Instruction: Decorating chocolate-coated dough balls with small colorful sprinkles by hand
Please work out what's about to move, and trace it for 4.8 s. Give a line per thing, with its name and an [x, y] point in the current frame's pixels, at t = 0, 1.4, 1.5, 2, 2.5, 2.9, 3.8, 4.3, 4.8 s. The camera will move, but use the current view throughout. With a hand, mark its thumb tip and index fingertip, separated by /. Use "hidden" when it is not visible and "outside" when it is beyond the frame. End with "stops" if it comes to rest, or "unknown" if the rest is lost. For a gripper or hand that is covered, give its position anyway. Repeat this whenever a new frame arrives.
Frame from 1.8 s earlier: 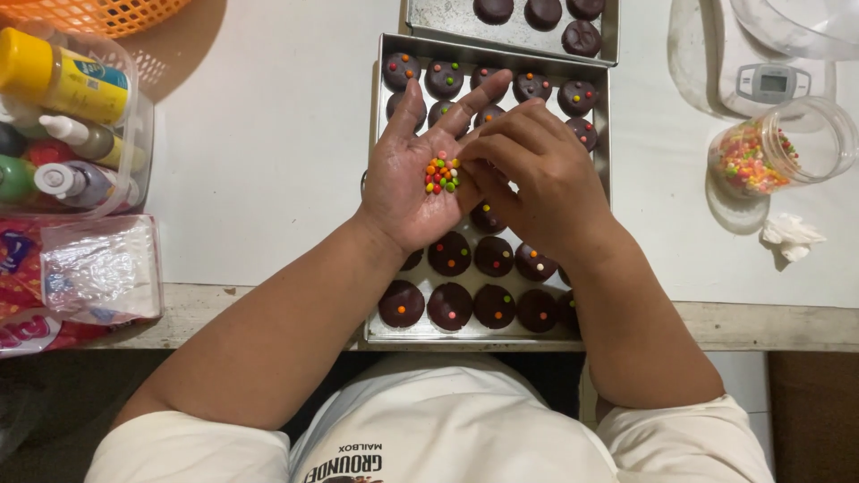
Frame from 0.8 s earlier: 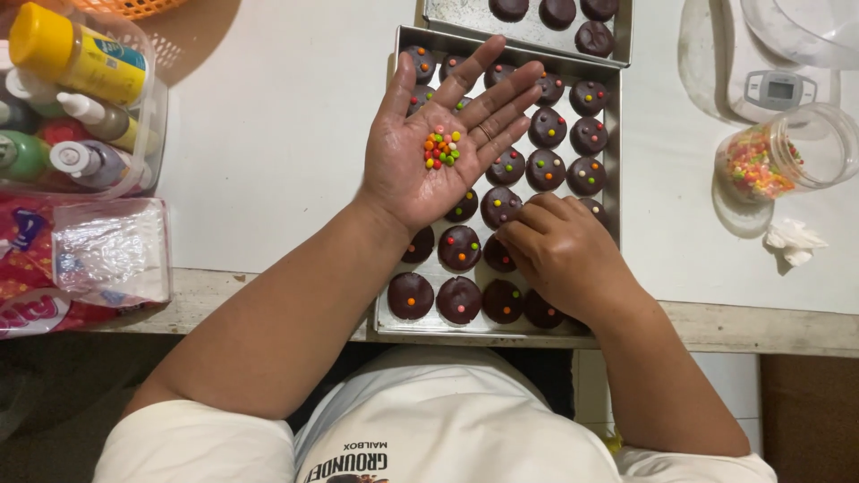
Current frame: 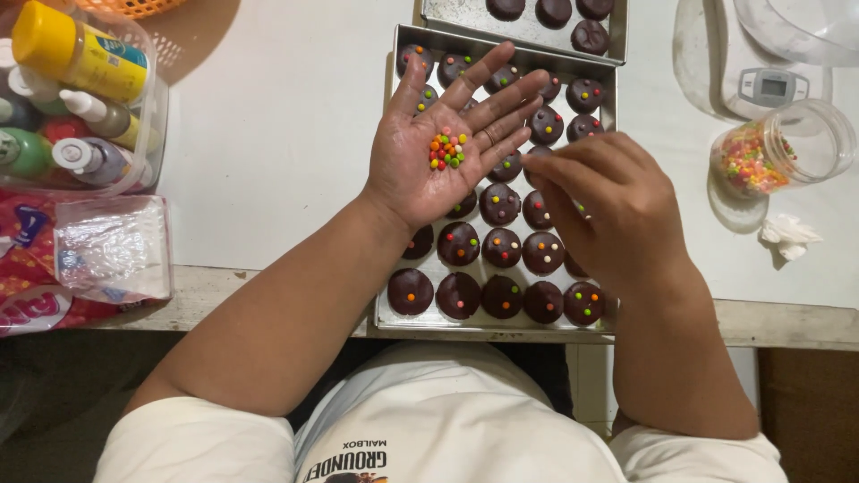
handful of colorful sprinkles: [447, 150] [438, 141] [437, 142] [439, 142] [441, 145] [439, 147] [427, 131] stops
left hand: [419, 53]/[508, 50] [403, 47]/[492, 36] [403, 47]/[492, 37] [405, 46]/[496, 38] [409, 49]/[503, 42] [410, 51]/[505, 44] [391, 36]/[480, 26] [390, 37]/[481, 26] [395, 38]/[487, 29]
right hand: [533, 171]/[526, 163] [479, 280]/[482, 280] [478, 282]/[480, 281] [493, 290]/[479, 279] [483, 156]/[474, 149] [458, 146]/[458, 143] [462, 275]/[462, 270] [458, 290]/[459, 289] [480, 241]/[478, 227]

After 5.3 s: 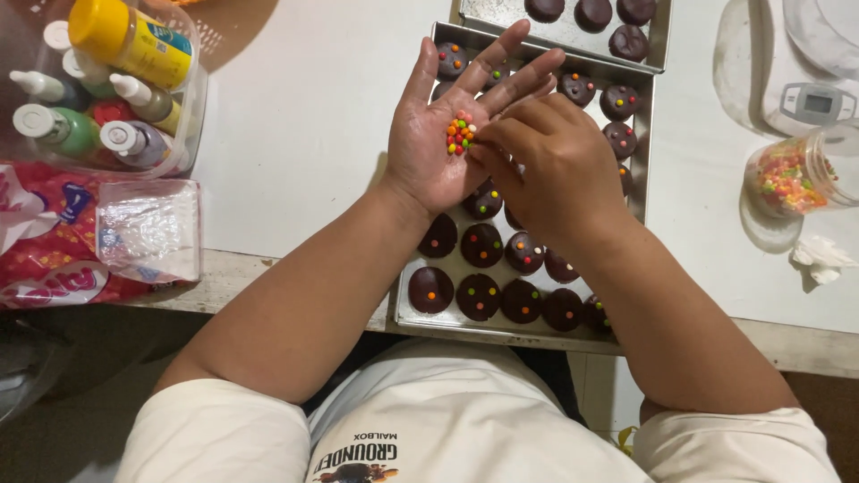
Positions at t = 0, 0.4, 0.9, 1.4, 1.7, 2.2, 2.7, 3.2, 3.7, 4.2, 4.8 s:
handful of colorful sprinkles: [459, 134] [453, 129] [414, 99] [418, 102] [421, 104] [427, 108] [467, 145] [472, 149] [432, 114] stops
left hand: [429, 39]/[524, 30] [418, 33]/[511, 20] [360, 12]/outside [367, 14]/outside [371, 15]/[454, 1] [382, 14]/outside [442, 47]/[535, 43] [450, 50]/[542, 51] [394, 22]/[481, 2] stops
right hand: [473, 141]/[481, 140] [481, 136]/[491, 137] [467, 168]/[467, 168] [457, 169]/[456, 174] [458, 177]/[454, 181] [482, 165]/[476, 165] [504, 144]/[501, 141] [492, 154]/[494, 151] [463, 202]/[468, 198] [438, 214]/[467, 228] [443, 214]/[473, 226]

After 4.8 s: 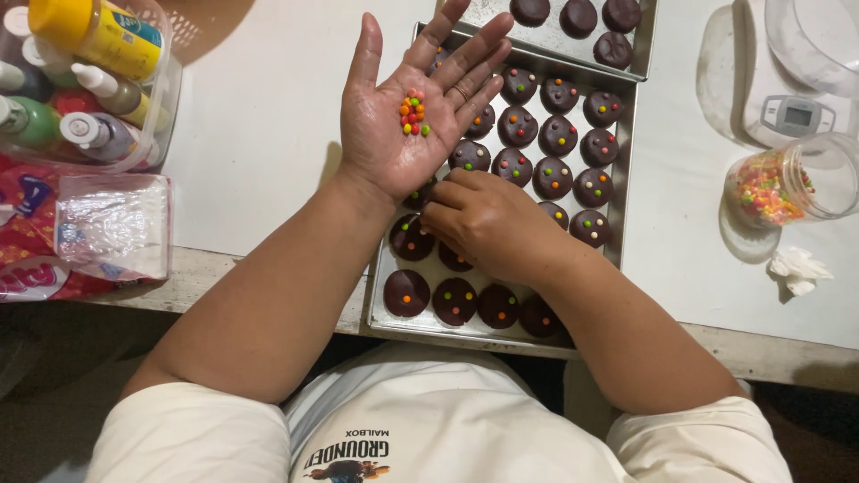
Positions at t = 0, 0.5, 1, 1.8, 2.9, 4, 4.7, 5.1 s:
handful of colorful sprinkles: [413, 114] [414, 116] [444, 145] [405, 110] [419, 118] [445, 143] [405, 106] [411, 111]
left hand: [371, 18]/outside [376, 18]/[469, 2] [417, 46]/[512, 44] [361, 20]/[442, 15] [381, 24]/[462, 25] [419, 43]/[517, 44] [364, 15]/[446, 14] [371, 19]/[452, 16]
right hand: [420, 216]/[451, 229] [445, 195]/[449, 193] [457, 161]/[462, 152] [416, 281]/[424, 280] [419, 274]/[437, 275] [455, 162]/[459, 152] [404, 276]/[397, 276] [399, 282]/[402, 282]

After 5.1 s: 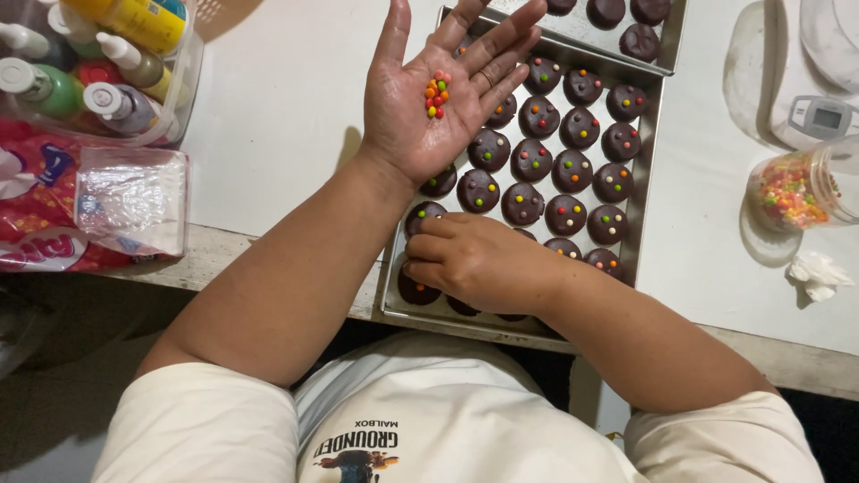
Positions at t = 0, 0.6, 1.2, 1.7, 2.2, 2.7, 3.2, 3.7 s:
handful of colorful sprinkles: [438, 95] [435, 93] [395, 61] [381, 54] [371, 49] [342, 44] [228, 156] [180, 313]
left hand: outside outside outside outside outside outside [119, 68]/outside [72, 238]/[181, 181]
right hand: [415, 270]/[417, 271] [438, 268]/[415, 264] [745, 128]/[762, 95] [652, 150]/[646, 141] [654, 161]/[645, 136] [656, 180]/[637, 135] [583, 177]/[578, 133] [667, 38]/[681, 19]

